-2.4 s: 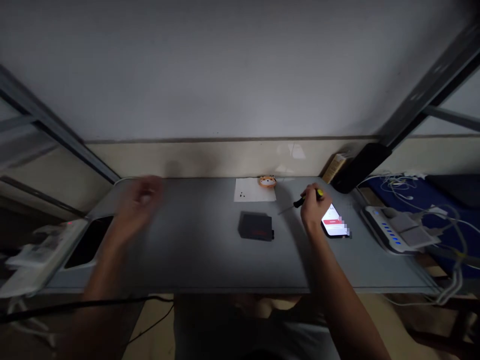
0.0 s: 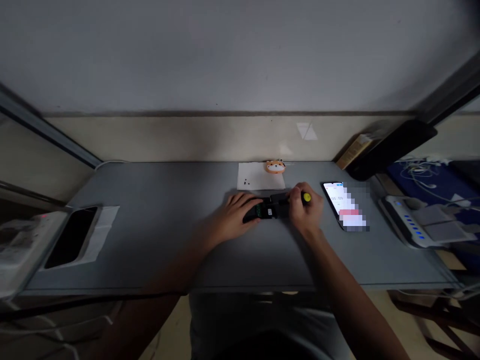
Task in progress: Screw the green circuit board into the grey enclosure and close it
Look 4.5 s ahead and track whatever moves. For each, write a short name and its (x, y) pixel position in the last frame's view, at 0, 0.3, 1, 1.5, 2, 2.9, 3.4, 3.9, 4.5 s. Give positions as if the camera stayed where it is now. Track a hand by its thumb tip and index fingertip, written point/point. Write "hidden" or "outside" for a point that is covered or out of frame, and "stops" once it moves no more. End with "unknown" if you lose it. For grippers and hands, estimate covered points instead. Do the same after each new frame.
black and yellow screwdriver: (299, 199) (298, 199) (297, 200) (278, 184) (284, 184) (283, 178) stops
right hand: (291, 186)/(290, 202) (290, 185)/(290, 201) (289, 188)/(290, 203) (270, 181)/(275, 179) (284, 176)/(285, 177) (294, 162)/(285, 174) (301, 160)/(285, 170) (299, 161)/(282, 171) (296, 162)/(283, 173)

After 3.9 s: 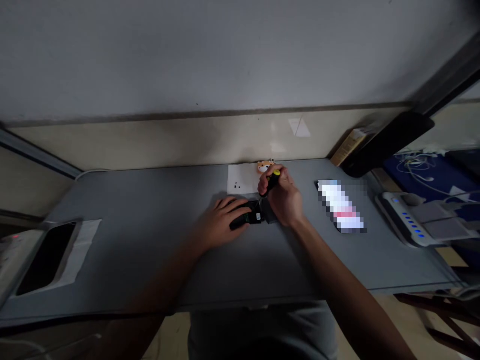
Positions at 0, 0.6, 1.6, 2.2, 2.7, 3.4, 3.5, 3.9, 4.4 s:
right hand: (286, 164)/(270, 175) (284, 164)/(271, 176) (281, 164)/(271, 173) (280, 168)/(271, 182) (279, 171)/(270, 184) (281, 173)/(271, 186) (279, 173)/(270, 186) (280, 173)/(272, 185) (283, 172)/(274, 185)

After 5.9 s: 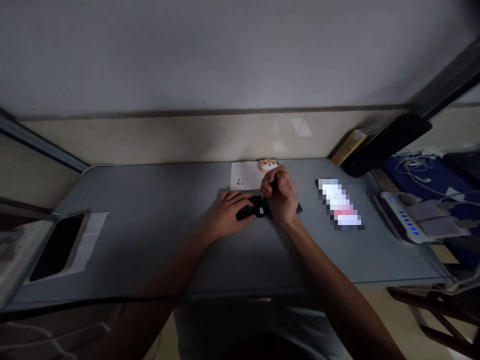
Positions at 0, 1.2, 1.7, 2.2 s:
black and yellow screwdriver: (273, 186) (302, 177) (303, 177) (246, 180)
left hand: (253, 215)/(253, 210) (248, 185)/(250, 186) (246, 183)/(249, 185) (233, 196)/(237, 200)
right hand: (283, 171)/(272, 184) (318, 156)/(301, 172) (319, 157)/(303, 174) (254, 157)/(247, 172)

